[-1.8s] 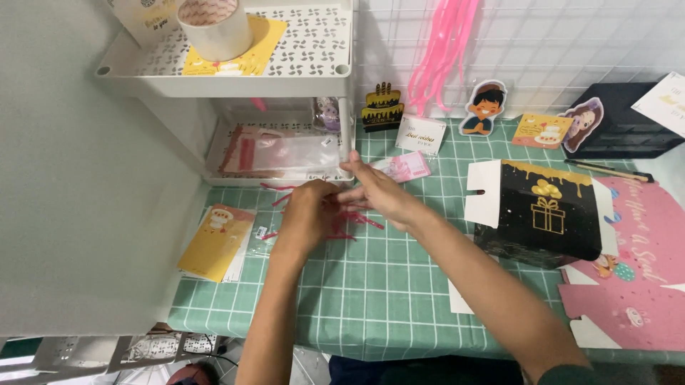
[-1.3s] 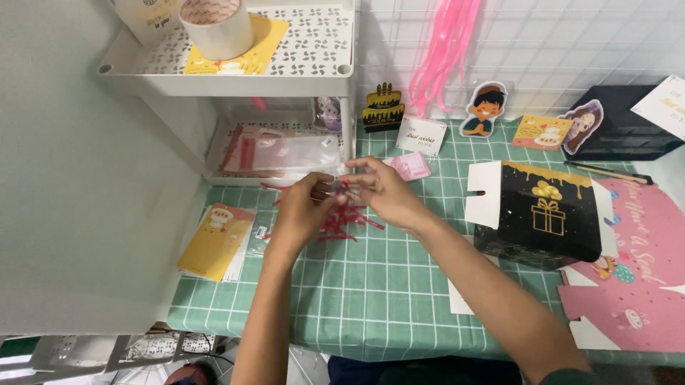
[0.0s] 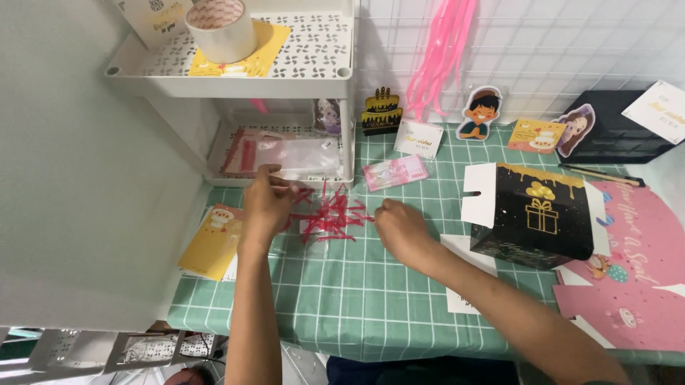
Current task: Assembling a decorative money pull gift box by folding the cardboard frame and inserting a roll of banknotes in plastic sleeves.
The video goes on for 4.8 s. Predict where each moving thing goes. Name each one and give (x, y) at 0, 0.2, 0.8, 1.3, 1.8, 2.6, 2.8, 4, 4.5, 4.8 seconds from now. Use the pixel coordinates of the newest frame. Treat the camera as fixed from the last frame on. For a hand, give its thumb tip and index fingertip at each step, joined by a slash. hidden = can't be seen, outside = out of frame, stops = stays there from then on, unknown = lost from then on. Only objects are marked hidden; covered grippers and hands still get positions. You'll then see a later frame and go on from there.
left hand: (294, 191)/(281, 170) (282, 179)/(279, 170) (294, 190)/(307, 172) (291, 188)/(306, 172) (293, 197)/(307, 172) (305, 199)/(306, 183) (316, 203)/(322, 188) (300, 213)/(313, 186) (299, 212)/(314, 178) (296, 199)/(305, 177)
right hand: (380, 224)/(385, 230) (369, 207)/(370, 209) (337, 193)/(326, 189) (322, 191)/(318, 187) (320, 193)/(318, 173) (349, 199)/(329, 180) (347, 196)/(326, 180) (361, 206)/(344, 190) (318, 206)/(322, 188) (330, 199)/(320, 186)

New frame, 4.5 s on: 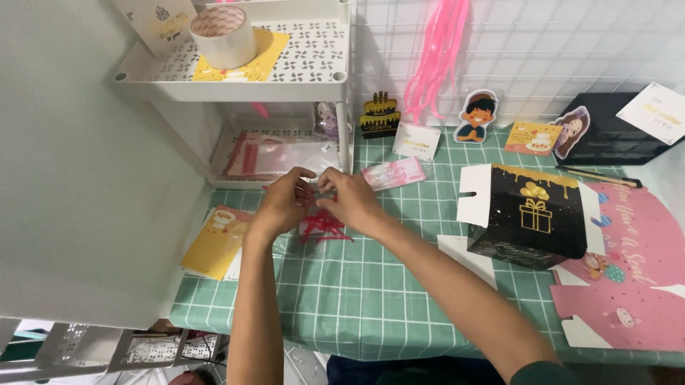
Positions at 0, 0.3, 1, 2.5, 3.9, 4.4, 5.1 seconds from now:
black and gold cardboard gift box: (528, 215) (528, 215) (528, 215) (528, 215) (481, 189) (492, 184) (485, 177)
left hand: (299, 212)/(314, 179) (296, 199)/(306, 177) (310, 203)/(318, 184) (416, 197)/(415, 188) (437, 224)/(460, 139) (457, 196)/(463, 133) (469, 134)/(445, 148)
right hand: (318, 206)/(322, 189) (330, 200)/(320, 187) (348, 197)/(343, 183) (445, 219)/(452, 216) (500, 233)/(529, 136) (530, 243)/(550, 129) (588, 207)/(583, 190)

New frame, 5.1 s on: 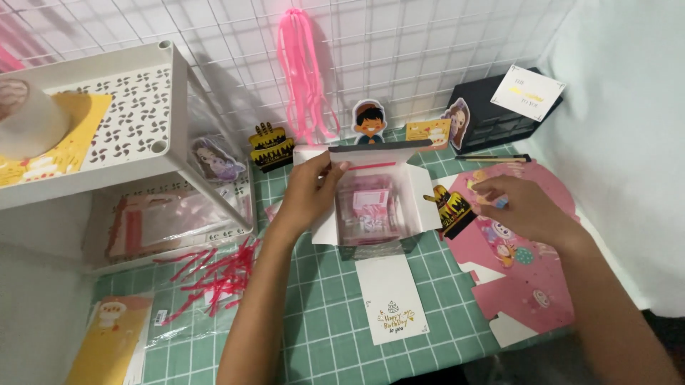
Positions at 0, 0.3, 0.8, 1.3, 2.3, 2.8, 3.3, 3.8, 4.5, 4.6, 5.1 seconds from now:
black and gold cardboard gift box: (372, 205) (365, 210) (357, 217) (359, 222) (302, 261) stops
black and gold cake topper: (452, 211) (446, 214) (436, 213) (441, 223) stops
single red peel-off strip: hidden hidden hidden hidden (408, 179) (318, 205) (281, 237) hidden hidden hidden hidden
left hand: (345, 164)/(325, 184) (329, 159)/(326, 174) (331, 163)/(325, 177) (329, 168)/(318, 167) (375, 193)/(375, 168) (331, 229)/(339, 210) (230, 239)/(215, 240) (191, 224)/(199, 216) (198, 232)/(209, 223) (197, 236)/(209, 226) (226, 253)/(226, 235)
right hand: (479, 207)/(473, 189) (433, 228)/(453, 202) (440, 211)/(442, 212) (427, 202)/(431, 194) (405, 175)/(407, 173) (318, 211)/(319, 200) (285, 248)/(278, 240) (246, 273)/(194, 234) (240, 263)/(233, 228) (237, 275)/(226, 233) (237, 271)/(227, 216)

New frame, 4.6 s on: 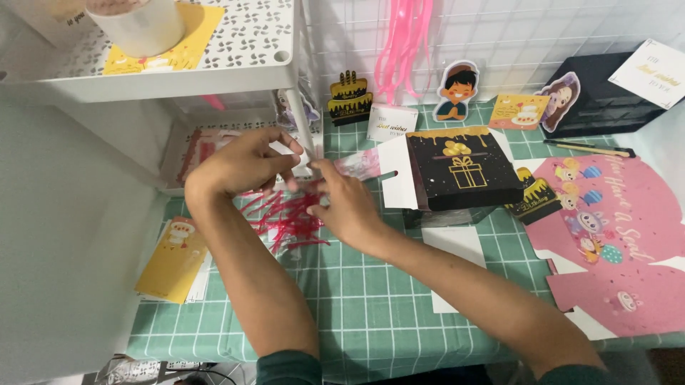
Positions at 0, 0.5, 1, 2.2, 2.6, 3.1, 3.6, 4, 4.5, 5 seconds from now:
black and gold cardboard gift box: (460, 176) (460, 176) (460, 176) (500, 179) (480, 177) (460, 164) (457, 159) (438, 167) (433, 176) (436, 177)
black and gold cake topper: (533, 197) (533, 197) (533, 197) (530, 211) (533, 205) (538, 173) (525, 168) (516, 168) (507, 168) (515, 174)
left hand: (289, 164)/(298, 158) (309, 188)/(308, 173) (351, 183)/(354, 178) (450, 169)/(457, 132) (435, 126)/(448, 126) (433, 116)/(425, 124) (430, 114)/(423, 129) (415, 110)/(406, 131) (416, 124)/(407, 117) (413, 132)/(378, 135)
right hand: (311, 216)/(307, 171) (319, 208)/(316, 152) (428, 166)/(427, 149) (494, 223)/(515, 175) (497, 216)/(507, 158) (515, 153)/(520, 143) (508, 147)/(508, 138) (503, 150)/(505, 144) (491, 153)/(502, 133) (545, 208)/(560, 242)

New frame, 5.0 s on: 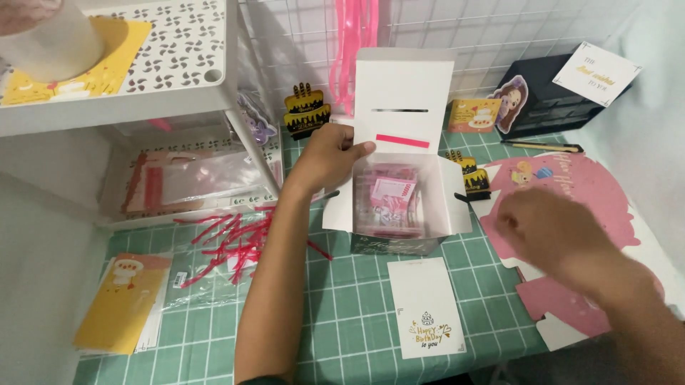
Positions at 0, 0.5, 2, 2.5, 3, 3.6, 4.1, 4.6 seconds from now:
black and gold cardboard gift box: (397, 192) (399, 182) (406, 210) (406, 210) (406, 210) (406, 210) (414, 199) (414, 202)
white Happy Birthday card: (426, 307) (409, 276) (398, 266) stops
left hand: (372, 144)/(335, 150) (361, 126)/(330, 144) (339, 154)/(348, 147) (324, 180)/(331, 186) (266, 209)/(266, 201) (316, 202)/(282, 217) (402, 165)/(390, 131) (385, 165)/(393, 160)
right hand: (507, 213)/(525, 247) (413, 297)/(408, 252) (458, 128)/(454, 128) (324, 194)/(324, 200) (365, 180)/(358, 154) (478, 120)/(484, 135) (470, 182)/(471, 142) (466, 169)/(470, 158)

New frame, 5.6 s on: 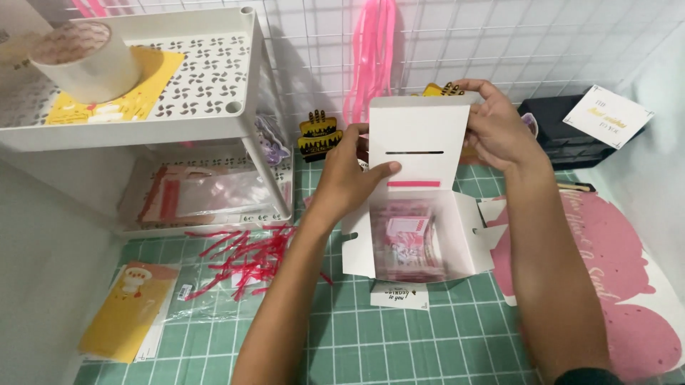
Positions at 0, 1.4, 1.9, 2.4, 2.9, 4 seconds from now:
black and gold cake topper: (444, 96) (416, 118) stops
left hand: (396, 165)/(375, 134) (396, 168)/(362, 174) (390, 163)/(359, 172) (391, 160)/(361, 172) (389, 160)/(358, 170) (389, 164)/(372, 162)
right hand: (449, 109)/(454, 87) (420, 119)/(420, 96) (431, 121)/(427, 99) (427, 125)/(425, 96) (430, 132)/(427, 123) (427, 132)/(418, 99)

